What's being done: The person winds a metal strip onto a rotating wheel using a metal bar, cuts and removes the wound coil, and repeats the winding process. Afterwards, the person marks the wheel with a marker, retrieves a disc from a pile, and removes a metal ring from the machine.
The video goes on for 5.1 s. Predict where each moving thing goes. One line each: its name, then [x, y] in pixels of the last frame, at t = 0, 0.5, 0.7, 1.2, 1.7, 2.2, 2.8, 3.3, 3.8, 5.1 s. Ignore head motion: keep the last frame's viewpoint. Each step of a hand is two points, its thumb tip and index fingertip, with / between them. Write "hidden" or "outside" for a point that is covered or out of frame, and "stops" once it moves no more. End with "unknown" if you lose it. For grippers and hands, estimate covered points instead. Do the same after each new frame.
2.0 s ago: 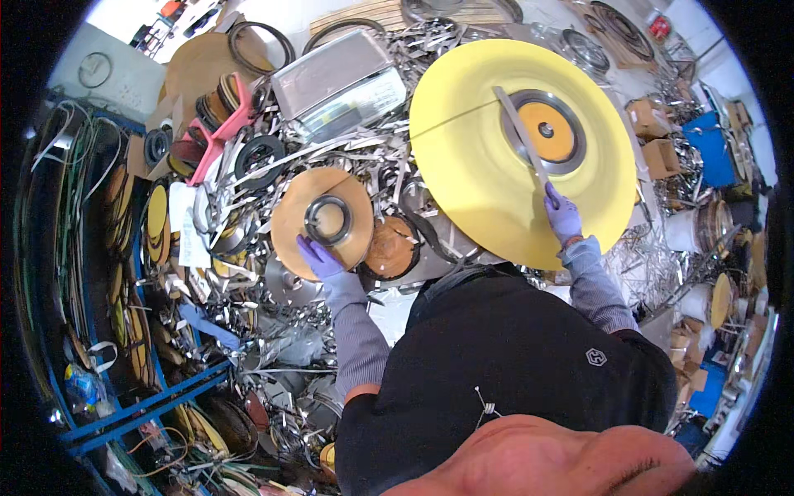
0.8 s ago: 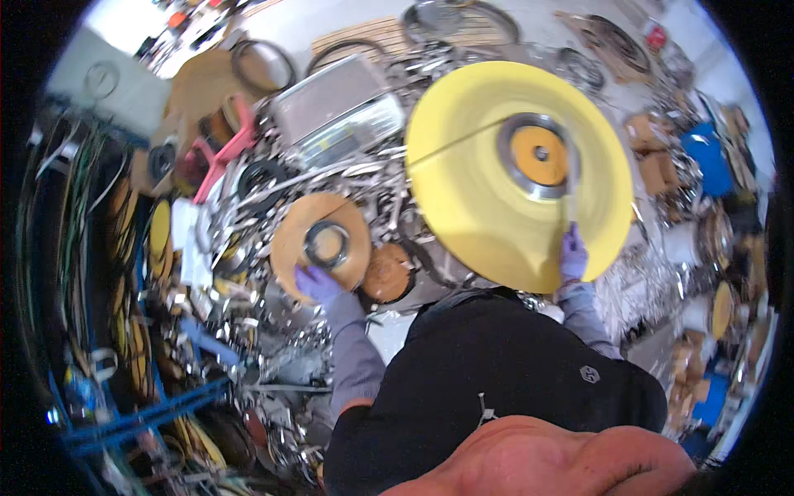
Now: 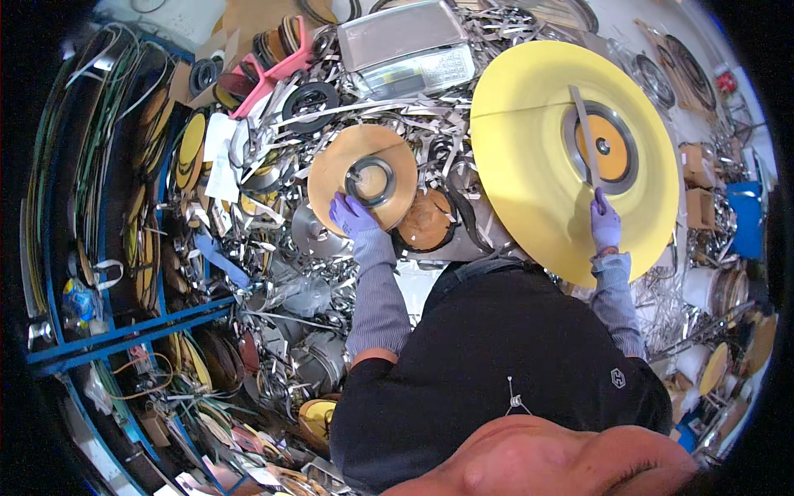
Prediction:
long flat metal bar: [588, 145] [577, 166] [578, 171] [579, 174] [577, 174] [572, 176] [608, 148] [575, 161] [633, 225] [610, 131]
thin metal strip: [502, 109] [502, 112] [499, 114] [492, 114] [498, 113] [503, 112] [509, 111] hidden hidden [542, 117]
left hand: [352, 198]/[340, 194] [348, 198]/[339, 194] [351, 198]/[342, 194] [352, 199]/[343, 192] [352, 198]/[345, 192] [348, 200]/[339, 193] [353, 199]/[337, 191] [353, 194]/[333, 185] [338, 185]/[336, 176] [524, 194]/[524, 189]
right hand: [596, 202]/[600, 190] [579, 235]/[586, 221] [581, 240]/[587, 225] [581, 244]/[587, 228] [579, 246]/[585, 232] [576, 246]/[583, 232] [601, 201]/[605, 194] [583, 229]/[588, 217] [628, 282]/[623, 273] [644, 136]/[630, 126]

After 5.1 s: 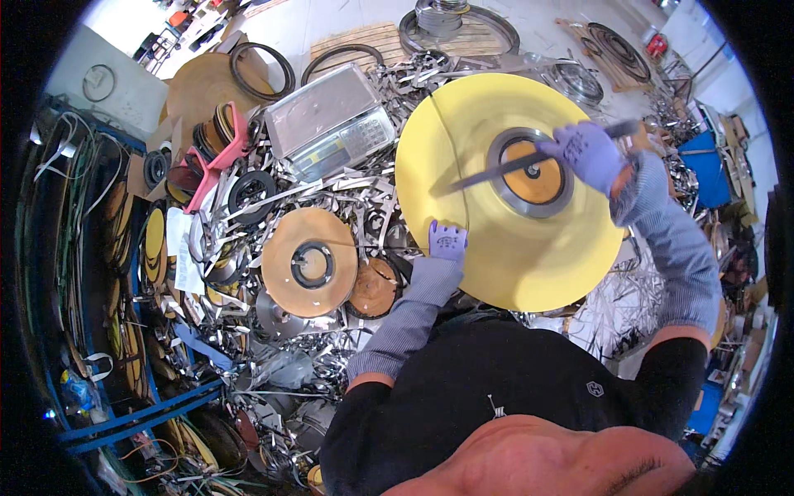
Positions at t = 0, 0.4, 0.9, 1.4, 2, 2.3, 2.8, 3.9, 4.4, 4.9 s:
long flat metal bar: [527, 160] [595, 94] [625, 179] [554, 163] [572, 129] [606, 236] [572, 220] [568, 187] [514, 185] [512, 202]
thin metal strip: [457, 167] [464, 186] [444, 156] [429, 170] [431, 166] [435, 163] [444, 160] [459, 137] [481, 174] [423, 210]
left hand: [462, 241]/[462, 235] [443, 224]/[441, 217] [430, 198]/[417, 179] [488, 261]/[474, 238] [522, 215]/[496, 188] [506, 208]/[486, 180] [491, 200]/[476, 173] [427, 151]/[413, 141] [477, 208]/[470, 203] [491, 210]/[483, 200]
right hand: [564, 153]/[548, 147] [602, 91]/[601, 91] [640, 169]/[644, 169] [578, 149]/[578, 147] [623, 164]/[625, 151] [599, 281]/[596, 277] [573, 270]/[568, 262] [564, 253]/[572, 239] [535, 253]/[539, 236] [534, 269]/[537, 251]

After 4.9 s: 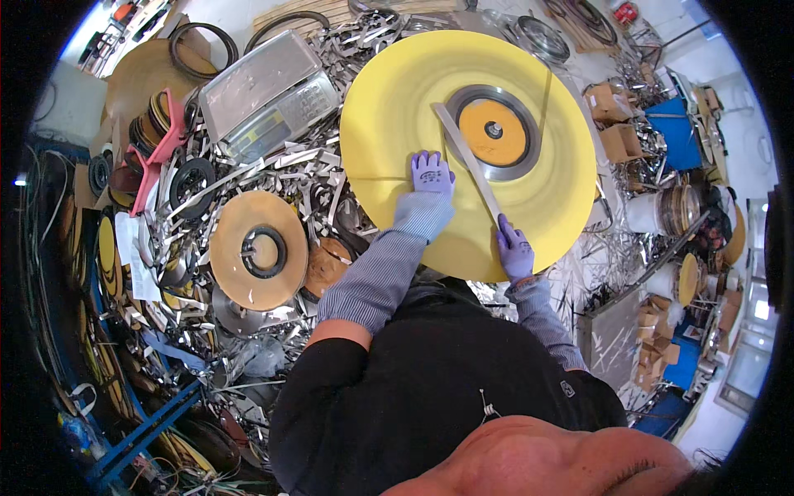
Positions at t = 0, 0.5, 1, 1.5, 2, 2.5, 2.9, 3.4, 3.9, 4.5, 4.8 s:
long flat metal bar: [473, 165] [475, 171] [480, 181] [595, 223] [594, 207] [593, 193] [582, 198] [553, 228] [508, 227] [524, 222] [532, 219]
large yellow winding wheel: [473, 150] [472, 151] [472, 151] [478, 151] [488, 152] [477, 154] [489, 152] [492, 152] [488, 154] [483, 153] [473, 154]
left hand: [450, 174]/[440, 164] [456, 169]/[448, 149] [455, 169]/[445, 149] [439, 161]/[431, 139] [445, 186]/[438, 162] [429, 164]/[419, 142] [450, 188]/[435, 163] [476, 186]/[445, 169] [466, 184]/[440, 162] [445, 175]/[431, 146] [414, 150]/[401, 122]
right hand: [500, 236]/[503, 217] [504, 242]/[506, 224] [508, 250]/[511, 232] [572, 258]/[582, 255] [561, 245]/[557, 237] [597, 212]/[609, 204] [586, 220]/[590, 217] [564, 278]/[562, 262] [528, 274]/[526, 254] [550, 263]/[543, 251] [557, 256]/[552, 240]

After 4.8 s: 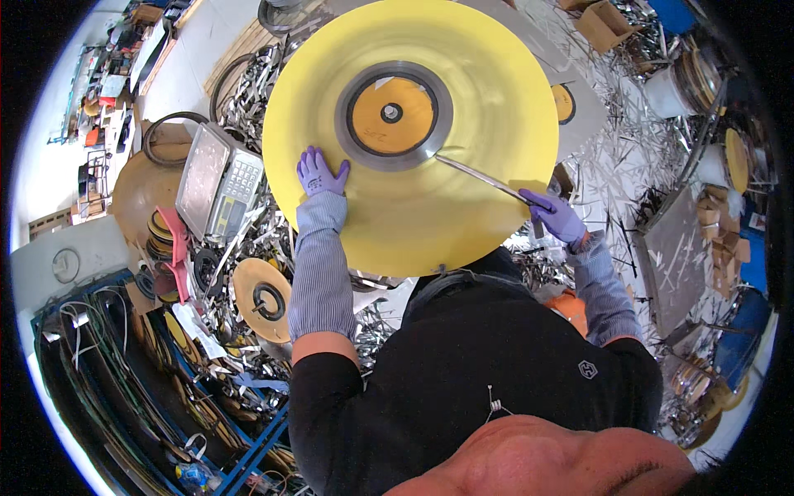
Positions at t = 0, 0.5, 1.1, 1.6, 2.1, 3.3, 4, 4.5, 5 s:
large yellow winding wheel: [407, 133] [406, 134] [403, 134] [400, 134] [395, 131] [392, 122] stops
white marker pen: hidden hidden hidden hidden hidden hidden [178, 335] [270, 291] [419, 219]
left hand: [344, 164]/[318, 149] [399, 205]/[371, 191] [392, 207]/[365, 192] [391, 237]/[360, 227] [387, 243]/[368, 222] [188, 305]/[184, 302] [179, 333]/[177, 333] [270, 307]/[265, 293] [314, 294]/[311, 299]
right hand: [532, 210]/[522, 193] [522, 219]/[512, 202] [545, 204]/[537, 188] [568, 108]/[570, 104] [504, 147]/[507, 129] [247, 219]/[231, 210] [247, 233]/[239, 220] [250, 304]/[253, 295] [395, 212]/[399, 211]

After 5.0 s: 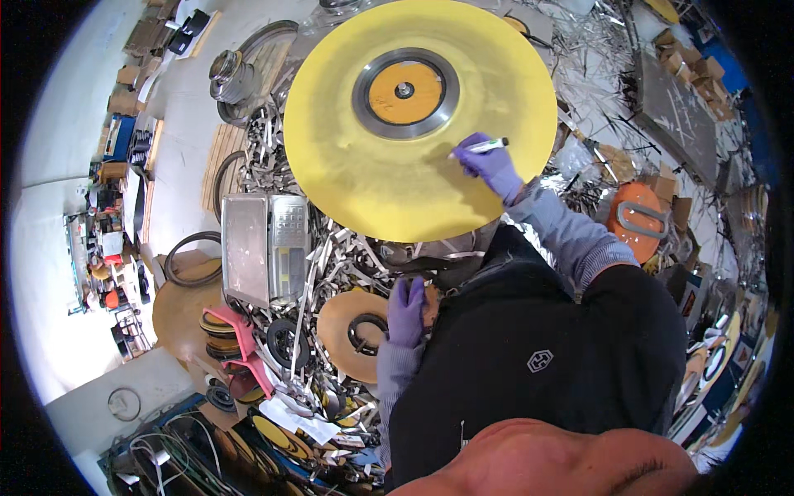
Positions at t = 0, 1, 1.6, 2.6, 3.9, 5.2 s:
white marker pen: [480, 148] [467, 138] [469, 135] [471, 133] [484, 183] [362, 306]
left hand: [420, 280]/[419, 292] [455, 248]/[438, 251] [458, 247]/[440, 247] [463, 246]/[445, 247] [461, 236]/[450, 235] [383, 331]/[368, 334]
right hand: [458, 152]/[459, 153] [454, 140]/[455, 132] [455, 137]/[458, 131] [459, 134]/[458, 126] [475, 188]/[471, 188] [365, 316]/[368, 311]

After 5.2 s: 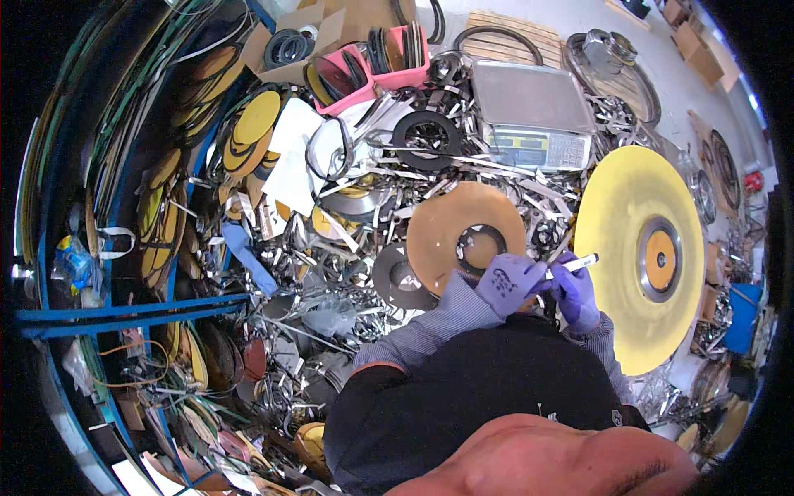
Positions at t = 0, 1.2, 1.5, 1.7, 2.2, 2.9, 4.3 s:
left hand: [547, 290]/[537, 273] [373, 67]/[367, 62] [461, 90]/[454, 86] [529, 183]/[523, 177] [552, 355]/[555, 356] [529, 393]/[530, 392] [484, 392]/[473, 389]
right hand: [554, 267]/[556, 269] [546, 283]/[542, 279] [546, 322]/[543, 316] [542, 331]/[541, 322] [541, 424]/[541, 417] [449, 378]/[447, 372] [383, 357]/[376, 353]

